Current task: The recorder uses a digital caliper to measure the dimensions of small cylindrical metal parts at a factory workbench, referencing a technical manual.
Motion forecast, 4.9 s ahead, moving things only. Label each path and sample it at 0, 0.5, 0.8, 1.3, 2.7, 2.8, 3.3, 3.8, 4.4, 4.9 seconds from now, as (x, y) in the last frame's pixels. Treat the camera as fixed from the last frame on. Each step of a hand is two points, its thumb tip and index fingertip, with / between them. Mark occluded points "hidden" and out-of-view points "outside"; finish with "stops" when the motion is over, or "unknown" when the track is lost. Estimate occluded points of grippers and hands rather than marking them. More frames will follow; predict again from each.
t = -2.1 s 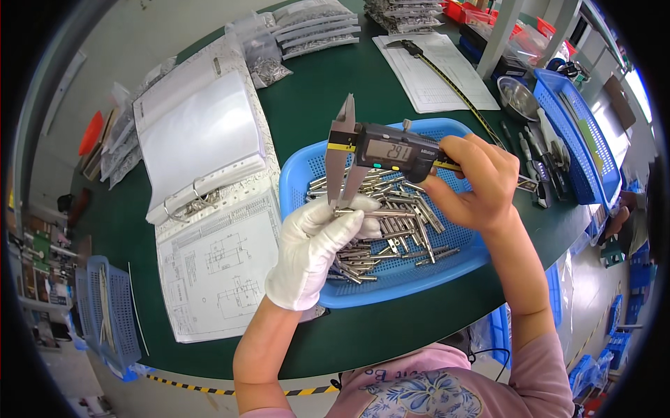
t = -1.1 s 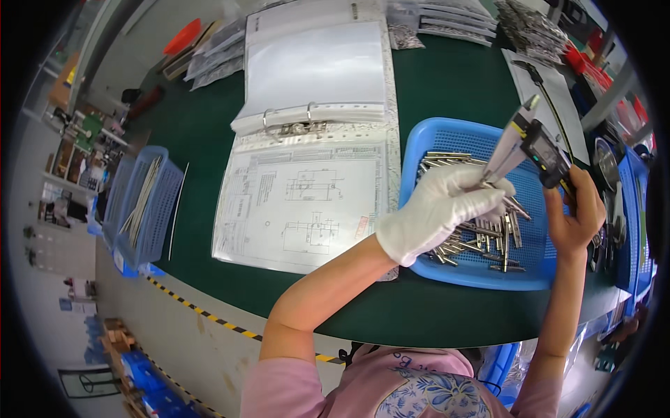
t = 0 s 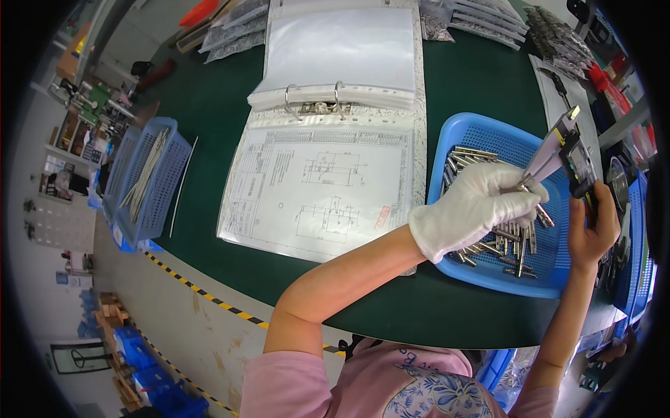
digital caliper with black display: (579, 165) (578, 166) (577, 166) (586, 168) (563, 161) (565, 157) (523, 223) (516, 227) stops
small cylindrical metal rod: (528, 192) (528, 193) (528, 193) (522, 176) (490, 157) (489, 155) (475, 151) (476, 156) stops
left hand: (533, 198)/(541, 198) (533, 199)/(541, 198) (533, 198)/(541, 197) (528, 178)/(534, 182) (491, 139)/(503, 161) (491, 137)/(503, 158) (488, 153)/(488, 148) (487, 158)/(487, 153) stops
right hand: (576, 194)/(591, 177) (576, 195)/(592, 177) (577, 196)/(592, 175) (581, 195)/(596, 181) (562, 188)/(582, 178) (563, 188)/(584, 178) (530, 246)/(553, 228) (527, 253)/(548, 232) stops

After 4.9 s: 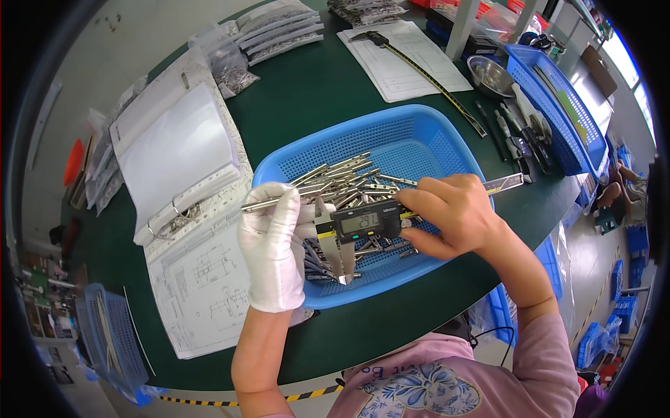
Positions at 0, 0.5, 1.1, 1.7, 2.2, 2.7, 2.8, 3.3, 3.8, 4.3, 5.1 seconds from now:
small cylindrical metal rod: (280, 201) (273, 200) (288, 210) (291, 211) (294, 212) (294, 213) (297, 216) (295, 216) (293, 213) (290, 211) (295, 216)
left hand: (291, 194)/(287, 188) (276, 194)/(279, 188) (297, 208)/(299, 203) (298, 208)/(299, 204) (298, 210)/(299, 205) (298, 211)/(300, 205) (300, 213)/(303, 206) (300, 213)/(302, 208) (296, 211)/(300, 208) (293, 208)/(297, 202) (302, 213)/(303, 211)
right hand: (405, 231)/(406, 202) (401, 226)/(417, 200) (360, 226)/(411, 197) (363, 231)/(414, 204) (364, 233)/(415, 204) (364, 236)/(418, 208) (364, 233)/(418, 207) (365, 236)/(418, 208) (376, 237)/(415, 208) (378, 231)/(410, 207) (368, 237)/(417, 211)

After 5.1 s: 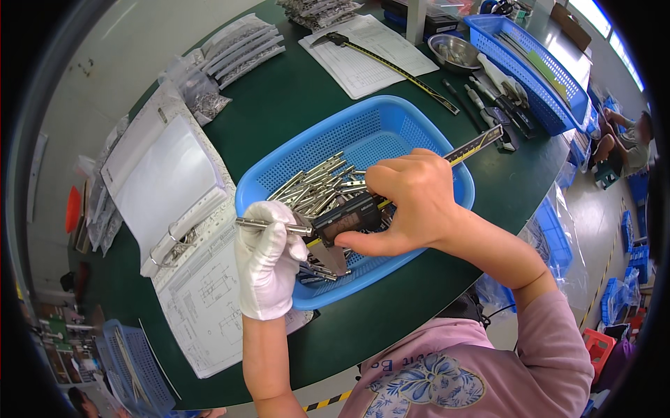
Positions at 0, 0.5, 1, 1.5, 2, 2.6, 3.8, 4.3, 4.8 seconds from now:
digital caliper with black display: (352, 216) (352, 216) (347, 218) (344, 214) (339, 207) (322, 197) (301, 215) stops
small cylindrical metal rod: (272, 226) (273, 226) (270, 222) (265, 219) (241, 210) (256, 210) hidden hidden hidden
left hand: (277, 222)/(279, 219) (278, 223)/(279, 220) (270, 218)/(275, 215) (261, 216)/(271, 213) (226, 206)/(244, 208) (249, 189)/(287, 182) (249, 196)/(283, 204) (250, 185)/(289, 203) (250, 187)/(289, 203)
right hand: (350, 234)/(393, 200) (349, 235)/(392, 200) (359, 232)/(389, 200) (352, 224)/(390, 200) (358, 225)/(380, 190) (339, 211)/(358, 177) (321, 228)/(324, 189) (324, 234)/(290, 209) (328, 234)/(307, 204)

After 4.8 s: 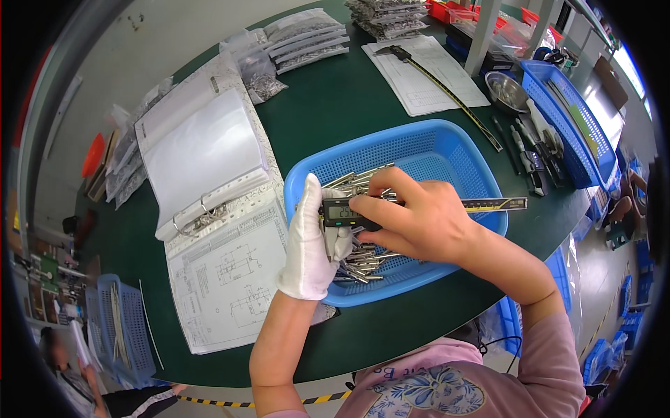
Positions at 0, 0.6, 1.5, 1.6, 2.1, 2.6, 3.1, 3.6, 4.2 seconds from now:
left hand: (307, 175)/(341, 200) (311, 176)/(339, 202) (304, 176)/(337, 202) (306, 177)/(338, 204) (298, 178)/(336, 202) (301, 179)/(337, 206) (302, 178)/(338, 206) (301, 178)/(337, 206) (293, 180)/(328, 206)
right hand: (370, 238)/(360, 204) (368, 235)/(342, 202) (372, 230)/(342, 235) (373, 230)/(342, 234) (377, 230)/(346, 231) (380, 224)/(355, 227) (381, 225)/(353, 231) (380, 227)/(354, 231) (336, 177)/(344, 175)

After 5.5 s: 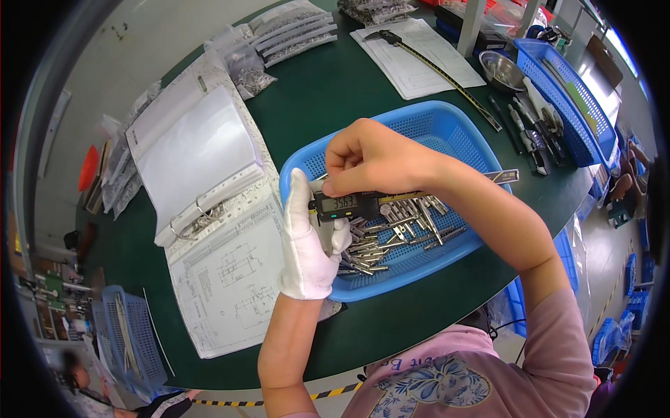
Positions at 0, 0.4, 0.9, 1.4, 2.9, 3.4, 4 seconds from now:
digital caliper with black display: (351, 204) (351, 204) (352, 203) (343, 204) (350, 207) (353, 211) (332, 200)
left hand: (294, 174)/(331, 193) (293, 172)/(336, 194) (293, 170)/(337, 189) (294, 172)/(335, 192) (278, 178)/(322, 192) (292, 179)/(332, 195) (268, 182)/(305, 197)
right hand: (330, 192)/(350, 187) (337, 186)/(347, 184) (338, 186)/(349, 183) (346, 206)/(356, 194) (351, 234)/(374, 206) (357, 237)/(376, 209) (357, 221)/(351, 172)

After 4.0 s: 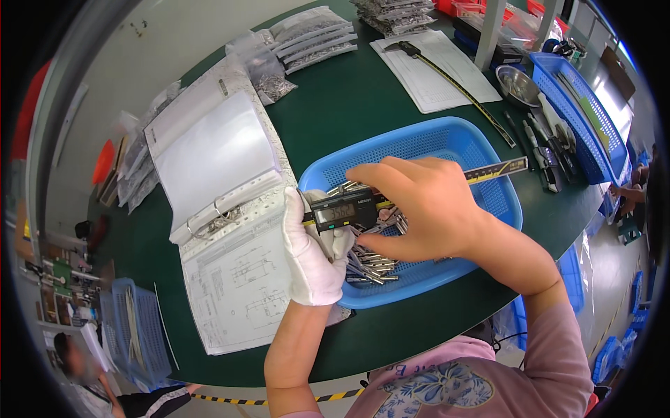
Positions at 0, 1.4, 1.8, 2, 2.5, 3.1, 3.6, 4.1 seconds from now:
left hand: (287, 190)/(323, 206) (285, 192)/(329, 206) (283, 189)/(323, 202) (287, 188)/(328, 200) (297, 195)/(334, 196) (346, 222)/(335, 192) (343, 226)/(333, 191) (357, 222)/(339, 193)
right hand: (371, 231)/(368, 184) (374, 231)/(406, 203) (380, 224)/(385, 185) (389, 222)/(383, 187) (395, 220)/(401, 191) (392, 218)/(399, 190) unknown

